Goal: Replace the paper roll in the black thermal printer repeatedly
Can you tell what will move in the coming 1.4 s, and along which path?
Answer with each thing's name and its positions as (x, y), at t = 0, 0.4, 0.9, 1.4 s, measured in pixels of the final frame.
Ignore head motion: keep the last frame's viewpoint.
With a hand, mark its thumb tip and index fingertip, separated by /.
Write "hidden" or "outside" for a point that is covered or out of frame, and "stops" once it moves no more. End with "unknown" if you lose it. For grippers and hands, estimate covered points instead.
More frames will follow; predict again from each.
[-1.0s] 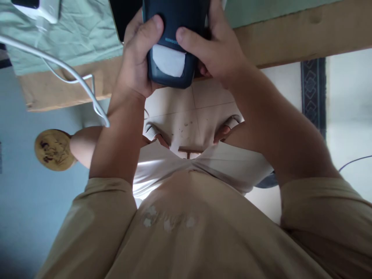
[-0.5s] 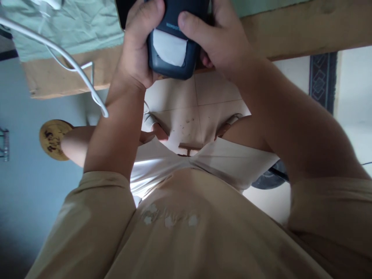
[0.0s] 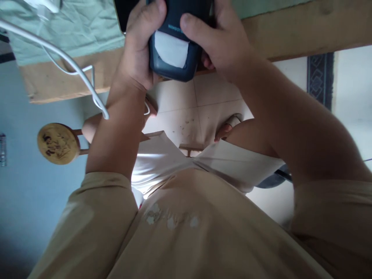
left hand: outside/(162, 2) outside/(169, 7) outside/(172, 4) outside/(173, 1)
right hand: (178, 19)/outside (181, 18)/outside (183, 22)/outside (185, 26)/outside

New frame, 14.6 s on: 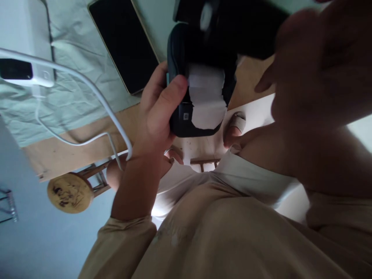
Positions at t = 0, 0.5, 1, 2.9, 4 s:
black thermal printer: (201, 81) (195, 88) (195, 87) (196, 87) (194, 83)
white paper roll with narrow core: (206, 87) (207, 89) outside outside outside
white paper roll with wide black core: (252, 13) (252, 13) (252, 13) (216, 64) (199, 86)
left hand: (174, 62)/(192, 63) (185, 68)/(192, 71) (158, 64)/(182, 72) (177, 60)/(185, 68) (195, 101)/(183, 65)

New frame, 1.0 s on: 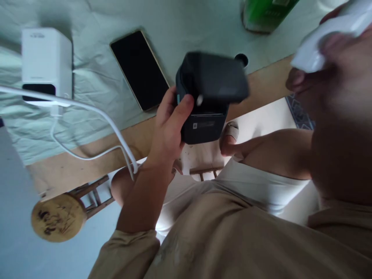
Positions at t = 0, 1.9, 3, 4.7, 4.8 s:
white paper roll with narrow core: (325, 40) (275, 44) stops
white paper roll with wide black core: (241, 62) (218, 89) (205, 104) (207, 100) (207, 98)
left hand: (178, 90)/(192, 93) (192, 86)/(194, 90) (203, 115)/(192, 88) (191, 90)/(190, 86) (190, 90)/(189, 86)
right hand: (311, 43)/(322, 15) (222, 94)/(218, 83) unknown

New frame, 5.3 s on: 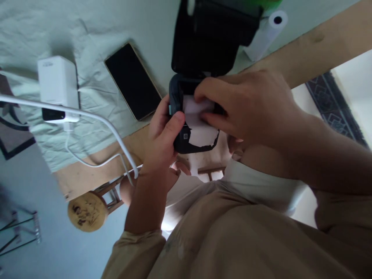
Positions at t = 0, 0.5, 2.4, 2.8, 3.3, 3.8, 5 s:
white paper roll with narrow core: (267, 35) hidden hidden (194, 104) (197, 116) (198, 134) (196, 136)
white paper roll with wide black core: (198, 111) hidden hidden hidden (218, 66) stops
left hand: (183, 107)/(184, 97) (176, 98)/(178, 99) (174, 100)/(177, 95) (174, 102)/(180, 98) (194, 129)/(181, 99) (195, 132)/(180, 95) (160, 95)/(172, 92)

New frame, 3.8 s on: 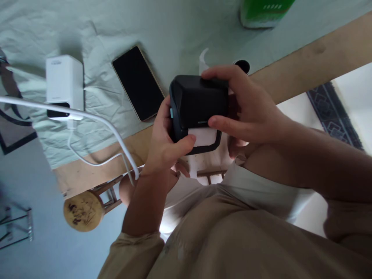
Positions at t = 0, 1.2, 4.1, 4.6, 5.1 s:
black thermal printer: (199, 113) (198, 114) hidden (178, 109) (192, 110)
white paper roll with narrow core: (202, 137) (202, 137) (280, 42) stops
left hand: (200, 135)/(186, 98) (167, 97)/(179, 95) unknown
right hand: (204, 125)/(198, 80) (213, 128)/(206, 93) unknown

